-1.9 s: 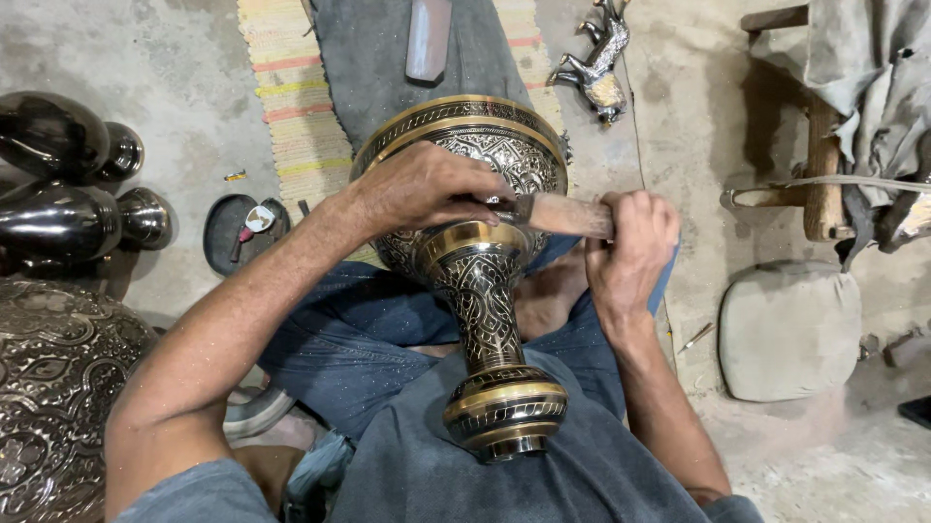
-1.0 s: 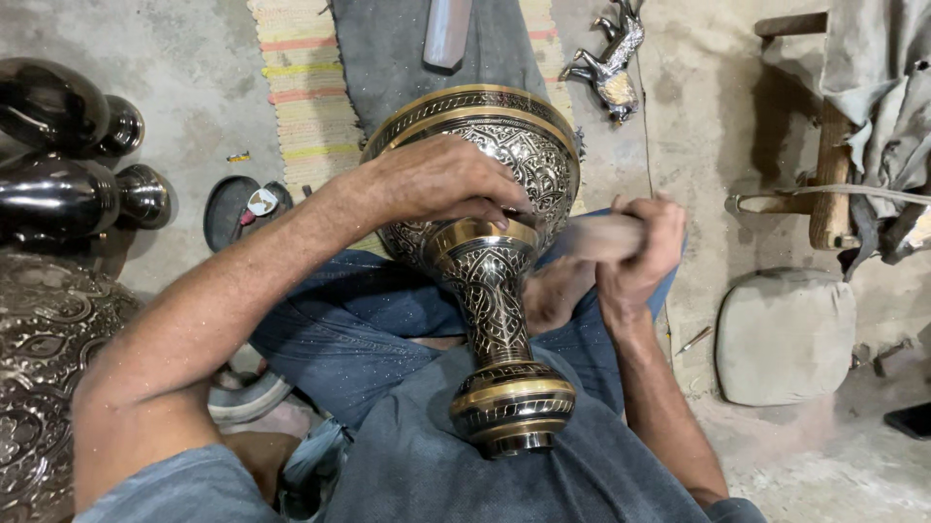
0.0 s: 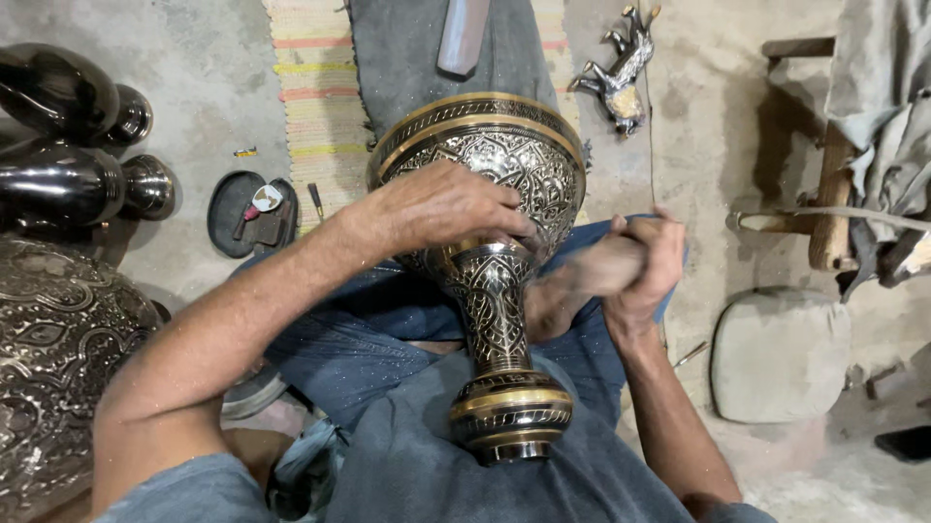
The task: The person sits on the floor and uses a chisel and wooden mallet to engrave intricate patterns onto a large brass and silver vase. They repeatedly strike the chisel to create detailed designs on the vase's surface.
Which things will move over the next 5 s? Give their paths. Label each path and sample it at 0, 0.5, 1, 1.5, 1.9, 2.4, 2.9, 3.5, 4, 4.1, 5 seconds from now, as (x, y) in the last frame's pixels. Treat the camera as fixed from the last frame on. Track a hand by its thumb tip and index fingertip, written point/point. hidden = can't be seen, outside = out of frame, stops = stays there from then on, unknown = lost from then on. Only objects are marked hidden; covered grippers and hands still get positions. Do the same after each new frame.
wooden stick mallet: (611, 266) (567, 161) (582, 84) (575, 86) (575, 94) (571, 105) (585, 96) (586, 108) (587, 117) (585, 124) (614, 103)
small metal chisel: (527, 243) (455, 175) hidden hidden hidden hidden hidden hidden hidden hidden (515, 127)
left hand: (501, 246)/(534, 237) (476, 184)/(461, 160) (473, 191)/(458, 174) (473, 190)/(455, 186) (473, 193)/(450, 185) (459, 202)/(445, 200) (467, 207)/(451, 203) (467, 206)/(446, 202) (466, 210)/(451, 204) (469, 213)/(453, 203) (535, 153)/(527, 111)
right hand: (612, 222)/(626, 225) (585, 178)/(578, 140) (560, 108)/(553, 67) (558, 104)/(540, 74) (563, 111)/(545, 82) (557, 116)/(533, 81) (557, 114)/(534, 81) (572, 127)/(539, 94) (570, 133)/(543, 110) (563, 141)/(536, 113) (603, 160)/(629, 105)

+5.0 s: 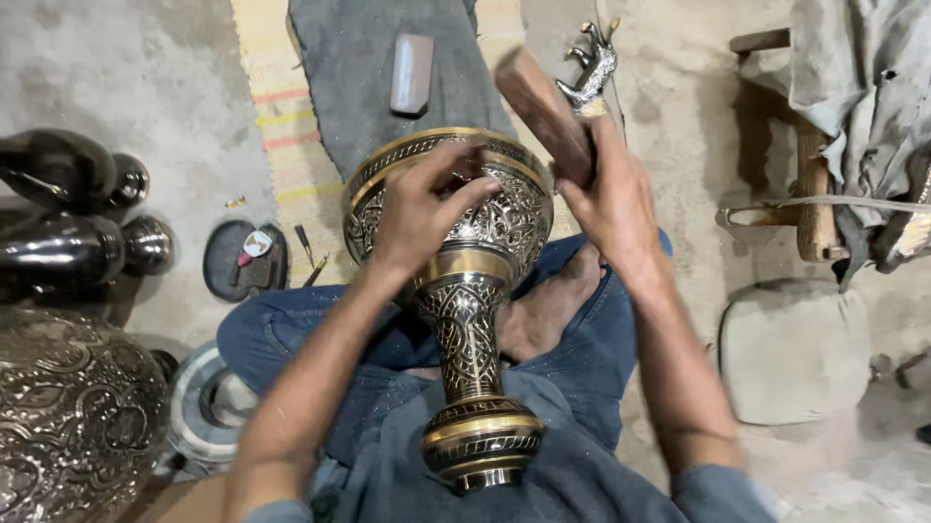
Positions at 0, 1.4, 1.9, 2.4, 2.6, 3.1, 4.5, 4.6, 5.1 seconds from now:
wooden stick mallet: (560, 128) (586, 173) (599, 158) (585, 173) (582, 172) (595, 152) (582, 151) (574, 178) (583, 154)
small metal chisel: (465, 166) (505, 171) (513, 171) (510, 172) (507, 173) (506, 170) (500, 178) (484, 187) (498, 180)
left hand: (488, 188)/(476, 148) (510, 195)/(514, 162) (510, 196)/(513, 166) (507, 197)/(513, 165) (504, 197)/(507, 162) (503, 199)/(508, 165) (495, 207)/(500, 173) stops
right hand: (560, 183)/(574, 128) (595, 200)/(611, 166) (597, 199)/(610, 169) (597, 198)/(611, 158) (598, 197)/(610, 159) (592, 201)/(607, 166) (586, 200)/(598, 168) stops

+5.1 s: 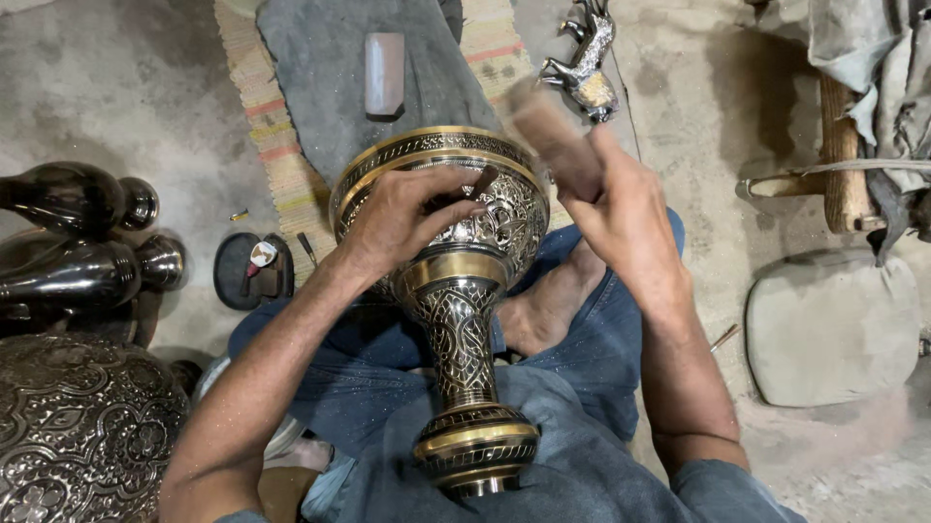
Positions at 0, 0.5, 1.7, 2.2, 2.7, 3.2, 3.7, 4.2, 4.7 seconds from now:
engraved brass and silver vase: (452, 279) (454, 280) (448, 279) (444, 277) (440, 276) (439, 277) (437, 277) (445, 277) (422, 296)
wooden stick mallet: (567, 148) (562, 179) (562, 209) (578, 213) (562, 237) (562, 248) (586, 257) (500, 362) (492, 339)
small metal chisel: (480, 185) (461, 202) (464, 216) (488, 220) (484, 240) (486, 248) (488, 252) (320, 167) (343, 147)
left hand: (477, 213)/(483, 179) (479, 218)/(485, 184) (476, 232)/(488, 204) (472, 241)/(488, 216) (464, 242)/(487, 234) (460, 251)/(490, 237) (466, 257)/(489, 241) (346, 174)/(339, 152) (369, 156)/(355, 140)
right hand: (577, 198)/(584, 161) (579, 202)/(592, 166) (583, 219)/(589, 190) (576, 219)/(597, 189) (569, 229)/(575, 216) (564, 216)/(581, 213) (561, 232)/(570, 219) (487, 386)/(462, 337) (505, 354)/(481, 331)

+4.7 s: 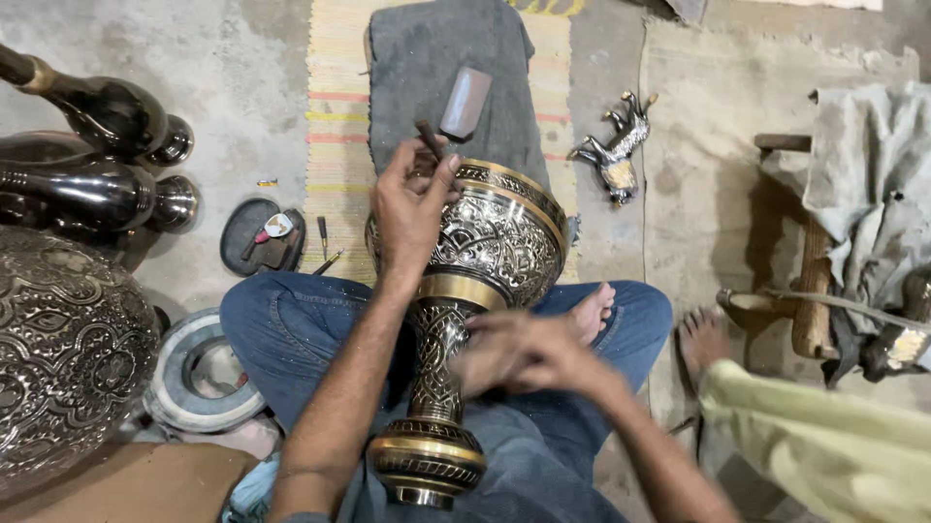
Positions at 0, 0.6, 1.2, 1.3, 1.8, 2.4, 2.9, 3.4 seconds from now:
wooden stick mallet: (498, 357) (503, 49) (520, 63) (504, 61) (514, 51) (536, 68) (512, 67) (539, 71)
left hand: (455, 161)/(444, 144) (445, 162)/(437, 154) (452, 164)/(442, 160) (453, 164)/(441, 162) (452, 163)/(447, 154) (451, 163)/(444, 162) stops
right hand: (504, 375)/(491, 347) (502, 68)/(507, 41) (526, 72)/(517, 54) (518, 72)/(515, 47) (512, 63)/(514, 39) (520, 65)/(520, 45) (521, 72)/(518, 49) (534, 74)/(529, 50)

